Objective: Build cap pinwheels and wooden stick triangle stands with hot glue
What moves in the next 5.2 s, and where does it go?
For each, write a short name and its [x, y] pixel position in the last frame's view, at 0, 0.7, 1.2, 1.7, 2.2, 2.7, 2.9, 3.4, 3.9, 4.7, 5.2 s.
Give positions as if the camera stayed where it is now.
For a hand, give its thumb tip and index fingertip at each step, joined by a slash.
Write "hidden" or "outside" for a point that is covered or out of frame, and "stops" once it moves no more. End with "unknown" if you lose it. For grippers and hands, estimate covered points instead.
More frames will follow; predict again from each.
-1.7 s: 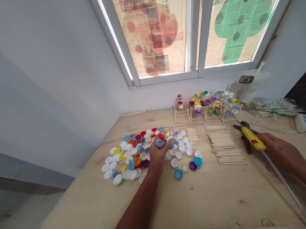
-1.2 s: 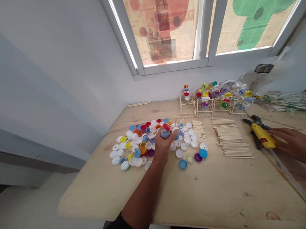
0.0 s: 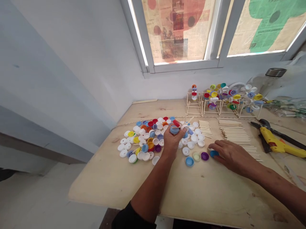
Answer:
bottle cap pinwheel with stick spokes: [181, 128] [181, 128] [182, 128] [185, 130] [190, 131] [190, 131] [190, 131] [190, 132] stops
purple bottle cap: [205, 156] [205, 156] [207, 147] [203, 127] [202, 131] [202, 132] stops
bright blue bottle cap: [214, 154] [215, 160] stops
left hand: [188, 129]/[181, 128] [188, 130]/[181, 129] [189, 130]/[181, 129] [191, 132]/[185, 132] [196, 133]/[187, 134] [195, 134]/[188, 135] [194, 134]/[188, 135] [194, 133]/[189, 135] [193, 133]/[189, 133] stops
right hand: [214, 153]/[211, 152] [216, 160]/[211, 155] [207, 151]/[205, 148] [205, 130]/[201, 126] [204, 134]/[199, 130] [204, 136]/[199, 132] [203, 137]/[201, 133] [203, 138]/[200, 133] [203, 138]/[200, 134] stops

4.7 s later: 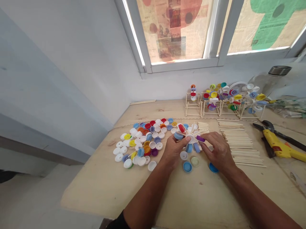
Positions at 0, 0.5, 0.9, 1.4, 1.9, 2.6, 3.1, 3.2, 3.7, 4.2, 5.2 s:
bottle cap pinwheel with stick spokes: [189, 137] [189, 137] [189, 138] [188, 137] [194, 142] [198, 139] [196, 140] [195, 140] [195, 140] [195, 142] [185, 133]
purple bottle cap: [200, 139] [200, 139] [200, 139] [198, 137] [203, 144] [203, 145] [202, 147] [201, 147] [200, 150] [199, 152] [192, 142]
left hand: [192, 138]/[188, 138] [192, 138]/[188, 138] [193, 138]/[189, 137] [192, 139]/[185, 139] [199, 147]/[193, 144] [199, 146]/[195, 136] [198, 144]/[195, 139] [197, 144]/[195, 138] [196, 144]/[194, 138] [198, 145]/[195, 139] [188, 136]/[184, 131]
right hand: [201, 142]/[198, 140] [201, 143]/[198, 140] [201, 143]/[199, 141] [206, 141]/[205, 133] [202, 145]/[198, 138] [203, 141]/[200, 138] [200, 141]/[197, 137] [200, 142]/[196, 137] [201, 142]/[198, 138] [199, 144]/[198, 143] [206, 136]/[202, 135]

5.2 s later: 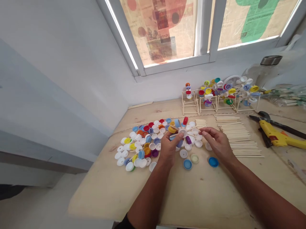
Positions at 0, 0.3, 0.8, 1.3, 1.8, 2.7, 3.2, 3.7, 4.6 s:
yellow hot glue gun: [273, 134] [273, 134] [273, 134] [273, 134] [273, 134] [273, 134] [277, 136] [274, 135] [275, 118]
bottle cap pinwheel with stick spokes: [182, 132] [178, 131] [175, 130] [173, 129] [173, 129] [181, 132] [185, 133] stops
purple bottle cap: [188, 140] [185, 138] [183, 136] [181, 135] [181, 135] [188, 139] stops
pale green bottle cap: [194, 158] [194, 158] [193, 158] hidden hidden [205, 152] stops
light blue bottle cap: [187, 164] [187, 164] [187, 164] [187, 165] [195, 155] stops
left hand: [184, 134]/[180, 130] [180, 130]/[176, 128] [177, 130]/[174, 127] [175, 129]/[173, 128] [176, 130]/[173, 129] [184, 133]/[180, 131] [186, 135]/[183, 132] stops
right hand: [203, 133]/[199, 131] [198, 139]/[195, 138] [191, 153]/[189, 151] [187, 167]/[186, 166] [199, 155]/[194, 154] [221, 170]/[214, 165] [291, 154]/[287, 142] [283, 141]/[277, 132] [262, 125]/[259, 123]

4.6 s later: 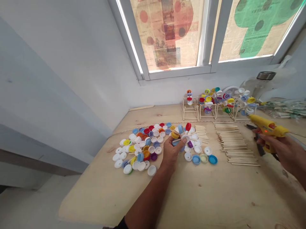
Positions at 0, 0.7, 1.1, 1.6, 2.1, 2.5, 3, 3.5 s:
yellow hot glue gun: [270, 128] [221, 144] stops
right hand: [257, 134]/[255, 133] [213, 149]/[212, 152] [213, 151]/[211, 151] [213, 150]/[212, 152] [212, 151]/[211, 151] [212, 151]/[214, 154] stops

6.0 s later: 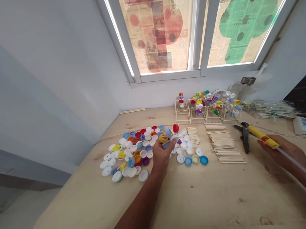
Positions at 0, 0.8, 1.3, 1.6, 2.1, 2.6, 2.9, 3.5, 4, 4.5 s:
yellow hot glue gun: [265, 139] [254, 142] [252, 144] stops
pale green bottle cap: [196, 159] [196, 159] [196, 159] [196, 159] [196, 159] [196, 159] [196, 159] [197, 141] [190, 136] [189, 137]
left hand: [176, 141]/[172, 137] [175, 140]/[171, 137] [175, 140]/[171, 137] [175, 140]/[171, 137] [175, 141]/[171, 137] [174, 139]/[170, 137] [174, 140]/[171, 138] [173, 140]/[170, 137] [170, 139]/[167, 135] [173, 139]/[170, 136]
right hand: [263, 141]/[264, 141] [260, 151]/[258, 141] [216, 159]/[212, 152] [207, 161]/[206, 157] [207, 161]/[205, 158] [208, 160]/[206, 160] [203, 162]/[197, 159] [199, 145]/[197, 144] [188, 138]/[187, 137] [189, 139]/[189, 140]

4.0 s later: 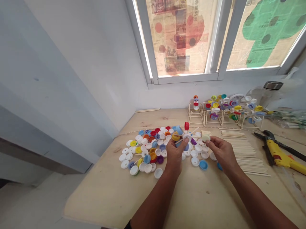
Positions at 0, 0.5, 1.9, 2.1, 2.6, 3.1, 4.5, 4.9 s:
bottle cap pinwheel with stick spokes: [185, 136] [188, 138] [190, 139] [190, 140] [190, 139] [191, 140] [194, 142] [194, 142]
purple bottle cap: [193, 141] [195, 143] [197, 144] [197, 145] [197, 145] [199, 147] [201, 149] [201, 149]
left hand: [188, 139]/[184, 136] [191, 140]/[187, 137] [192, 141]/[189, 138] [192, 142]/[189, 138] [192, 141]/[189, 138] [193, 142]/[191, 138] [196, 144]/[194, 140] [197, 144]/[194, 140]

